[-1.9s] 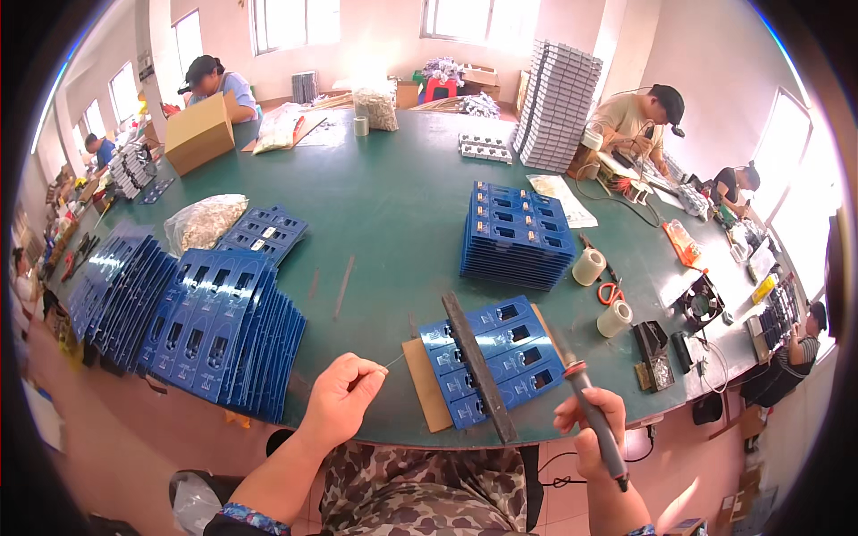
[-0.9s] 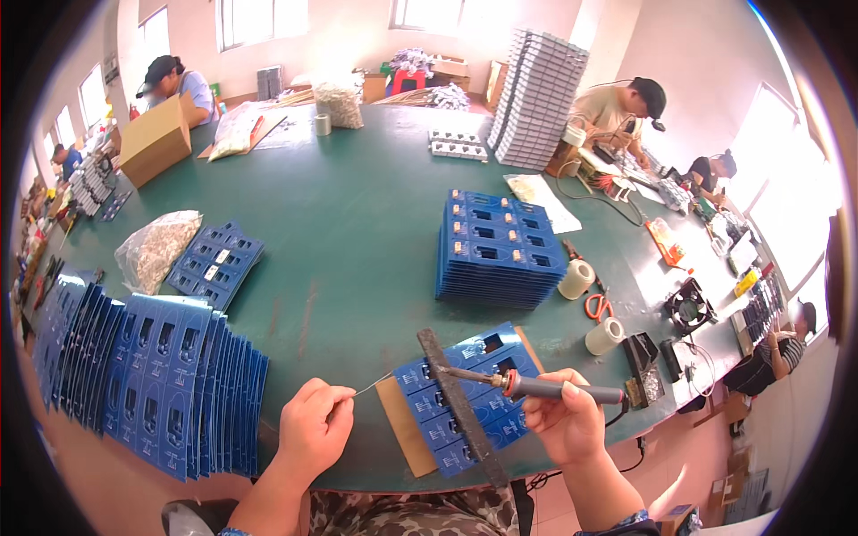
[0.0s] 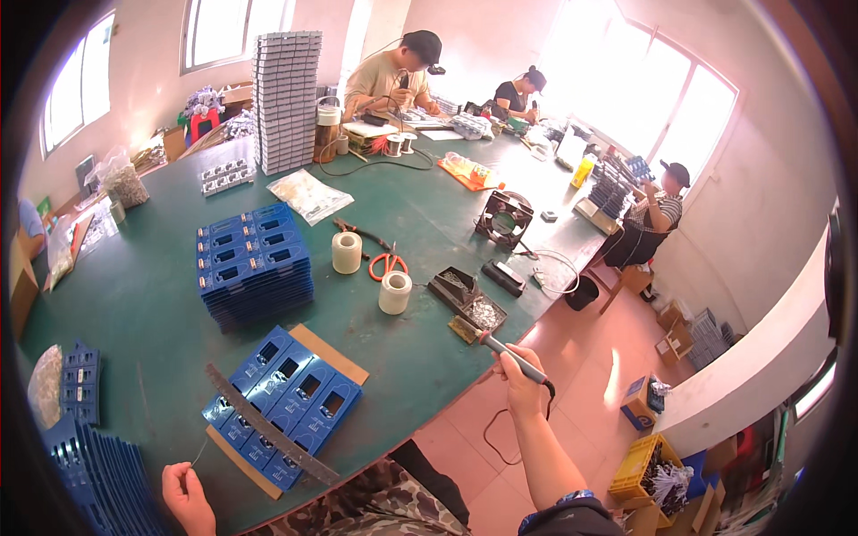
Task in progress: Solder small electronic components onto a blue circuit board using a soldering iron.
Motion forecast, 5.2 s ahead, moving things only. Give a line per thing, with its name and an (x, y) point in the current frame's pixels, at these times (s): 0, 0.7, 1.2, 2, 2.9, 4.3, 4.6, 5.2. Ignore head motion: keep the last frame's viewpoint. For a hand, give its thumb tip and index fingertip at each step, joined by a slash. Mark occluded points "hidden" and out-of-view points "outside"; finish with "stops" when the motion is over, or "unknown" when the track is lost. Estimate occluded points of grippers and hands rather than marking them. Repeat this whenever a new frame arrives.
grey soldering iron: (504, 351) (518, 362) (517, 357) (311, 405) (270, 412) (273, 419) (275, 421) (291, 414)
thin solder wire: (196, 460) (199, 458) (195, 461) (200, 437) (203, 430) (211, 428) (214, 427) (225, 443)
left hand: (185, 473)/(187, 472) (187, 471)/(188, 470) (184, 475)/(186, 474) (199, 449)/(194, 447) (200, 442)/(197, 440) (208, 436)/(207, 436) (210, 436)/(209, 436) (224, 455)/(220, 452)
right hand: (504, 356)/(506, 348) (529, 371)/(527, 363) (534, 360)/(521, 356) (331, 411)/(325, 390) (290, 427)/(279, 405) (291, 433)/(281, 412) (294, 436)/(284, 415) (314, 441)/(300, 415)

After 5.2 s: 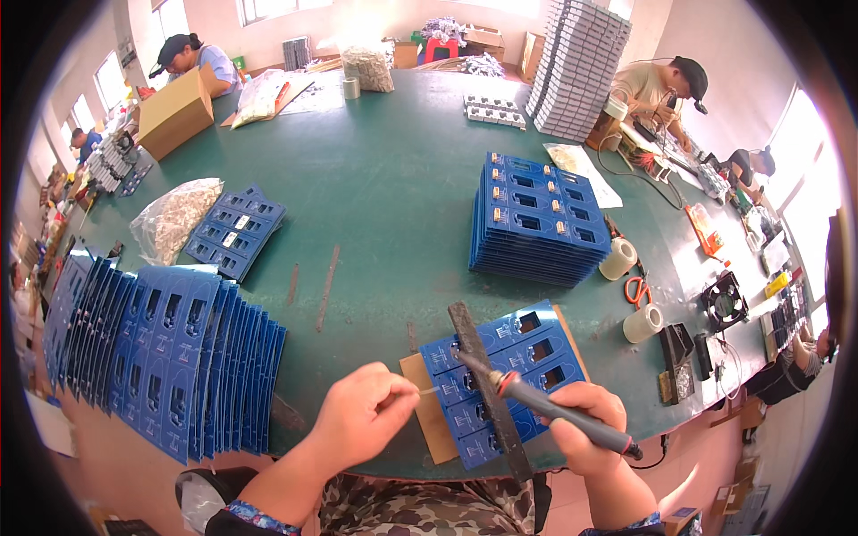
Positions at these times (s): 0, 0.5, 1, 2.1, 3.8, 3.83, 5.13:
grey soldering iron: (534, 399) (514, 423) (527, 420) (522, 431) (537, 453) (537, 453) (535, 466)
thin solder wire: (426, 390) (485, 459) (414, 389) (428, 393) (428, 418) (428, 418) (446, 424)
left hand: (416, 401)/(413, 396) (468, 469)/(470, 461) (399, 397)/(401, 392) (417, 397)/(418, 394) (412, 425)/(417, 421) (412, 424)/(418, 420) (431, 431)/(434, 426)
right hand: (538, 435)/(545, 406) (502, 454)/(519, 428) (542, 441)/(540, 417) (532, 451)/(534, 428) (541, 473)/(547, 450) (539, 472)/(545, 450) (539, 483)/(544, 466)

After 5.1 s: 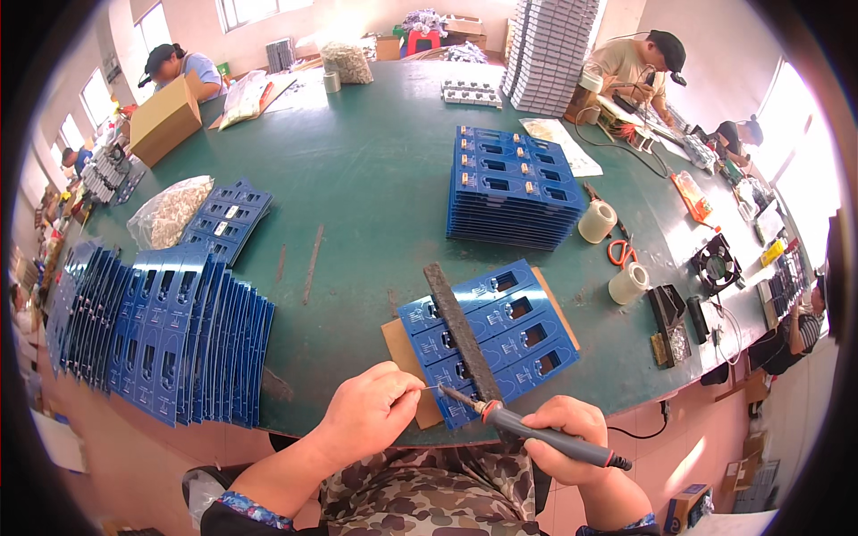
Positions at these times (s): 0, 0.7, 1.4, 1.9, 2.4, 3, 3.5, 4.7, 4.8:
grey soldering iron: (520, 426) (512, 427) (534, 440) (533, 445) (533, 450) (551, 446) (547, 404) (547, 316) (548, 317)
thin solder wire: (429, 387) (492, 466) (424, 411) (429, 414) (436, 417) (442, 429) (521, 442) (449, 294) (451, 294)
left hand: (414, 394)/(417, 390) (476, 481)/(481, 470) (402, 423)/(412, 416) (410, 423)/(419, 418) (417, 426)/(425, 418) (418, 439)/(428, 432) (497, 457)/(508, 446) (429, 301)/(435, 295) (432, 300)/(438, 294)
right hand: (526, 445)/(530, 425) (499, 458)/(514, 435) (542, 461)/(545, 435) (542, 464)/(546, 440) (538, 471)/(544, 446) (549, 477)/(554, 448) (532, 435)/(549, 408) (553, 328)/(551, 310) (554, 329)/(553, 310)

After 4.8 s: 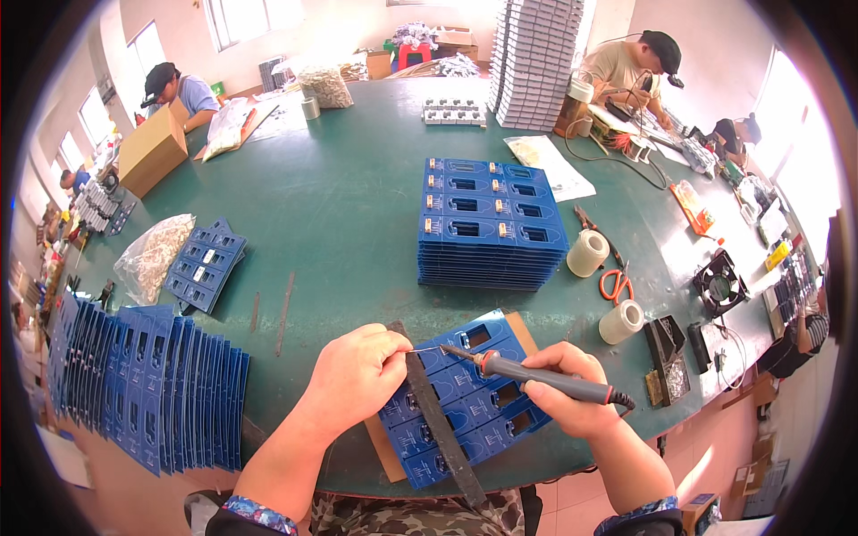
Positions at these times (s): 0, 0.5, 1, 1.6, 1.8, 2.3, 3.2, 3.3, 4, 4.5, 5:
grey soldering iron: (523, 374) (525, 380) (528, 383) (550, 383) (522, 408) (546, 399) (538, 407) (539, 407) (540, 413) (542, 420) (538, 433)
thin solder wire: (418, 350) (426, 352) (432, 356) (451, 395) (494, 440) (451, 402) (436, 380) (438, 380) (447, 385) (497, 453) (496, 462)
left hand: (398, 357)/(406, 350) (406, 358)/(413, 351) (413, 360)/(420, 354) (430, 407)/(438, 399) (472, 459)/(482, 444) (424, 412)/(435, 404) (419, 384)/(423, 378) (420, 386)/(424, 380) (431, 390)/(437, 383) (471, 469)/(484, 455) (465, 473)/(477, 462)
right hand: (528, 388)/(529, 366) (529, 394)/(530, 373) (528, 398)/(530, 377) (552, 408)/(556, 376) (506, 447)/(521, 405) (534, 430)/(541, 399) (541, 420)/(543, 398) (542, 420)/(543, 400) (548, 428)/(550, 411) (531, 463)/(543, 419) (525, 457)/(537, 431)

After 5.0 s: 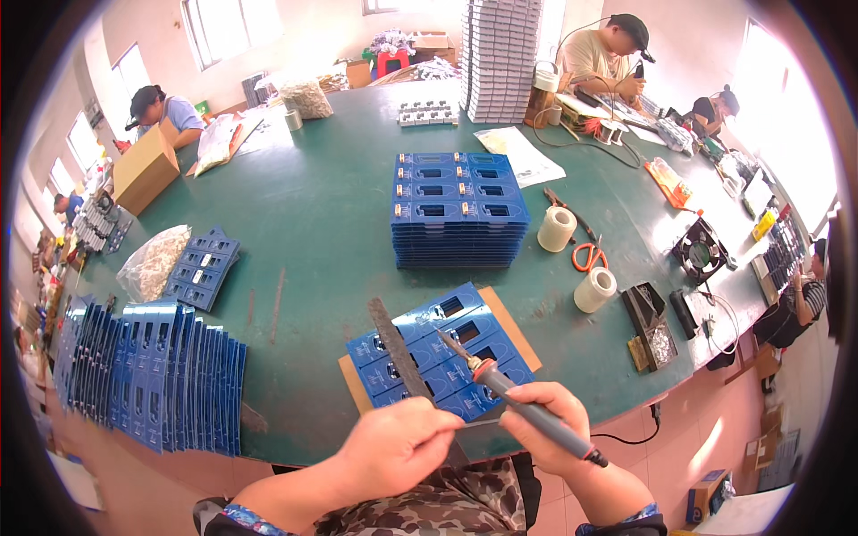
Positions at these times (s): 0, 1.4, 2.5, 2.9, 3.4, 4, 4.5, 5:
grey soldering iron: (515, 395) (535, 400) (528, 407) (530, 415) (555, 421) (552, 424) (554, 428) (556, 431)
thin solder wire: (475, 423) (433, 380) (492, 443) (488, 449) (438, 404) (444, 405) (451, 408) (457, 411)
left hand: (445, 436)/(456, 425) (413, 387)/(423, 380) (463, 459)/(476, 445) (461, 458)/(474, 450) (418, 412)/(424, 404) (426, 413)/(429, 406) (432, 414)/(439, 408) (439, 418)/(446, 410)
right hand: (505, 421)/(514, 393) (538, 415)/(538, 394) (517, 446)/(524, 407) (517, 444)/(527, 413) (558, 435)/(560, 415) (552, 437)/(553, 416) (556, 438)/(560, 422) (560, 440)/(562, 425)

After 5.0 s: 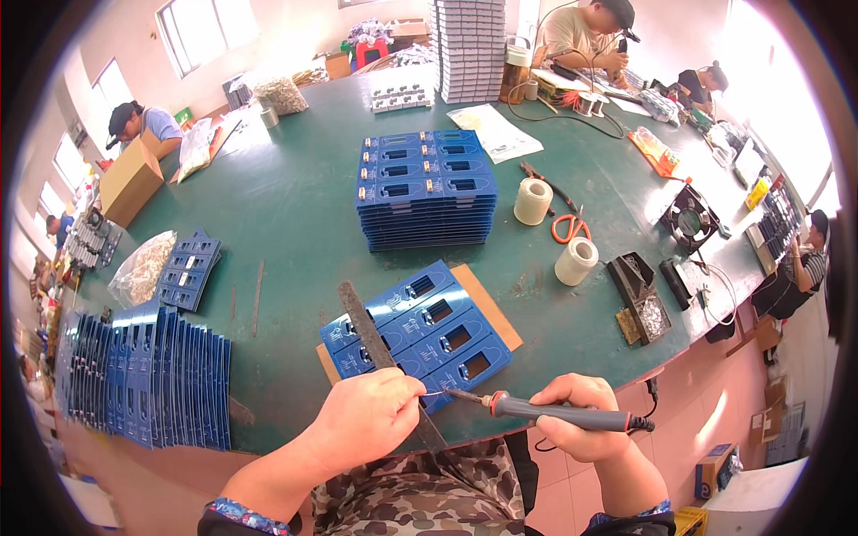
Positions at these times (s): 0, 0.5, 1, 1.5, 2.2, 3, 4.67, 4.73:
grey soldering iron: (536, 411) (517, 414) (468, 394) (406, 343) (589, 333) (545, 333) stops
thin solder wire: (432, 394) (469, 457) (439, 528) (368, 368) (364, 366) (304, 365) (311, 370) (312, 369)
long dark flat metal bar: (385, 363) (385, 363) (385, 363) (378, 349) (574, 336) (580, 359) stops
left hand: (413, 401)/(420, 393) (440, 470)/(455, 463) (401, 500)/(431, 511) (367, 388)/(372, 378) (354, 379)/(359, 383) (313, 318)/(324, 319) (326, 327)/(330, 324) (327, 326)/(331, 324)
right hand: (541, 421)/(543, 405) (500, 466)/(521, 416) (446, 442)/(445, 433) (395, 382)/(395, 357) (573, 358)/(580, 342) (516, 356)/(533, 327) (514, 347)/(531, 319) (514, 348)/(531, 320)

